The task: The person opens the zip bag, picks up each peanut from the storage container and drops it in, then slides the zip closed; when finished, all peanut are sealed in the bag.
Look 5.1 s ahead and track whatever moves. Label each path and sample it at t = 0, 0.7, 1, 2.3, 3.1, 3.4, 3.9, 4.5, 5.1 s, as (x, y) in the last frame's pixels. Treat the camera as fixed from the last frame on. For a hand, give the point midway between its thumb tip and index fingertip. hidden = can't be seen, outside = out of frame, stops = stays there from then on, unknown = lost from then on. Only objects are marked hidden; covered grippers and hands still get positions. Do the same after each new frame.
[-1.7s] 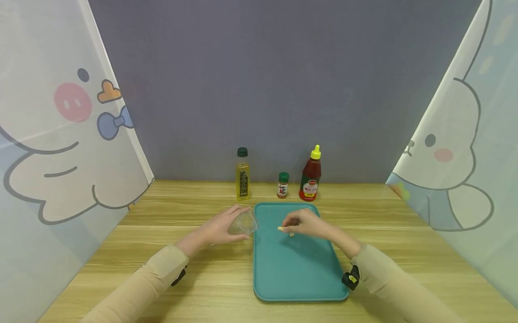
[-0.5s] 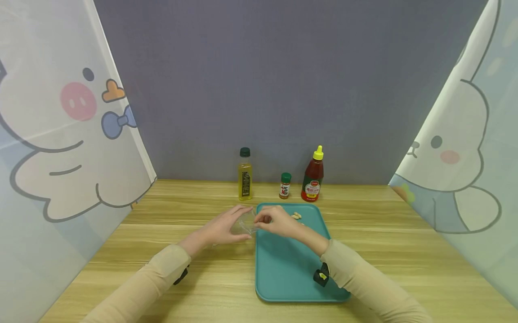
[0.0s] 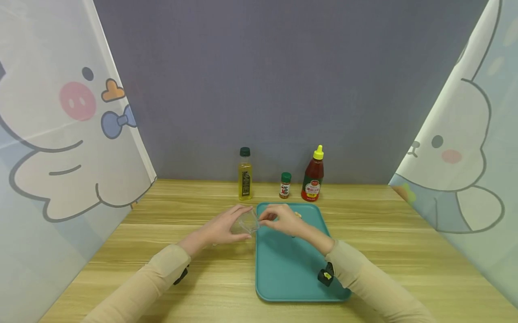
peanut: (294, 235) (294, 235) (294, 235) (288, 231) (258, 220) (251, 222) hidden hidden hidden
right hand: (259, 227) (283, 226) (290, 232) (290, 236) (260, 226) (252, 228) (251, 228) (257, 223) (275, 226)

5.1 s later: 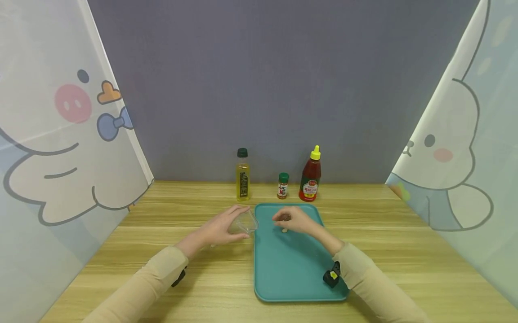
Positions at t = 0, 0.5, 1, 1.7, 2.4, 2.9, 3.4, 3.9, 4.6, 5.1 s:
peanut: (285, 231) (284, 231) (284, 231) (284, 231) (268, 221) (253, 222) hidden hidden hidden hidden
right hand: (274, 226) (282, 233) (286, 235) (286, 236) (269, 228) (254, 228) (253, 228) (255, 225) (280, 218) (292, 222)

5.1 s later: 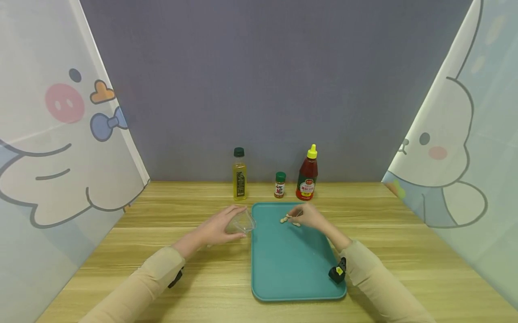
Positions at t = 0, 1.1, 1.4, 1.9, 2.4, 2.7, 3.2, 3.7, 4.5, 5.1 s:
peanut: (296, 224) (292, 228) (290, 227) (280, 224) (264, 219) (252, 220) (247, 227) hidden hidden hidden
right hand: (289, 222) (295, 234) (292, 233) (282, 228) (264, 225) (253, 227) (248, 227) (250, 224) (268, 216) (279, 222)

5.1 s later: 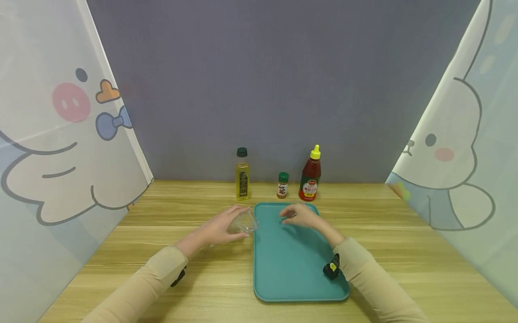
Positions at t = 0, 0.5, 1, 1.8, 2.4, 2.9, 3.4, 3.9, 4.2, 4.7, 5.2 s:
peanut: (284, 221) (286, 224) (286, 225) (280, 223) (261, 219) (252, 224) hidden hidden hidden hidden hidden
right hand: (281, 223) (284, 226) (288, 231) (282, 229) (262, 225) (252, 229) (252, 226) (256, 222) (264, 216) (279, 213) (288, 219)

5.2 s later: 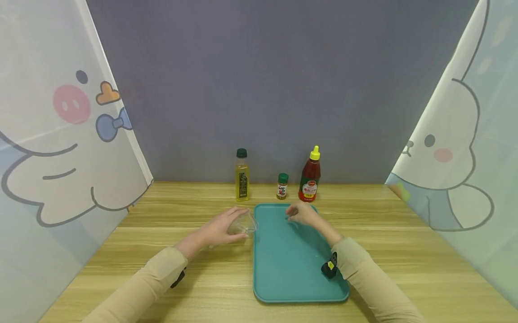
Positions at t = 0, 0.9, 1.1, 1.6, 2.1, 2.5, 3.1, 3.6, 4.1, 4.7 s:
peanut: (289, 218) (288, 222) (288, 223) (287, 223) (275, 217) (258, 219) (249, 221) hidden hidden hidden
right hand: (287, 220) (288, 225) (290, 228) (288, 227) (274, 222) (258, 224) (249, 226) (251, 224) (258, 220) (273, 216)

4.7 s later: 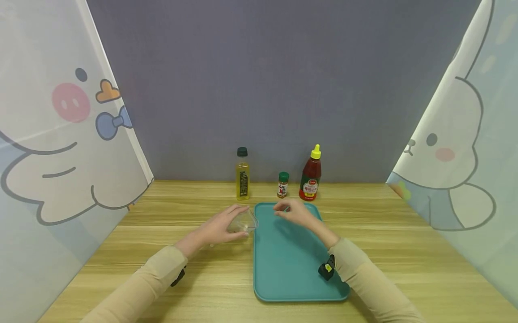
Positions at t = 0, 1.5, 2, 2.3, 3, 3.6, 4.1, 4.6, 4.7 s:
peanut: hidden (292, 221) (289, 221) (280, 217) (258, 219) (251, 224) hidden hidden hidden
right hand: (274, 215) (293, 225) (290, 225) (281, 222) (257, 224) (251, 227) (253, 228) (250, 234) (250, 234)

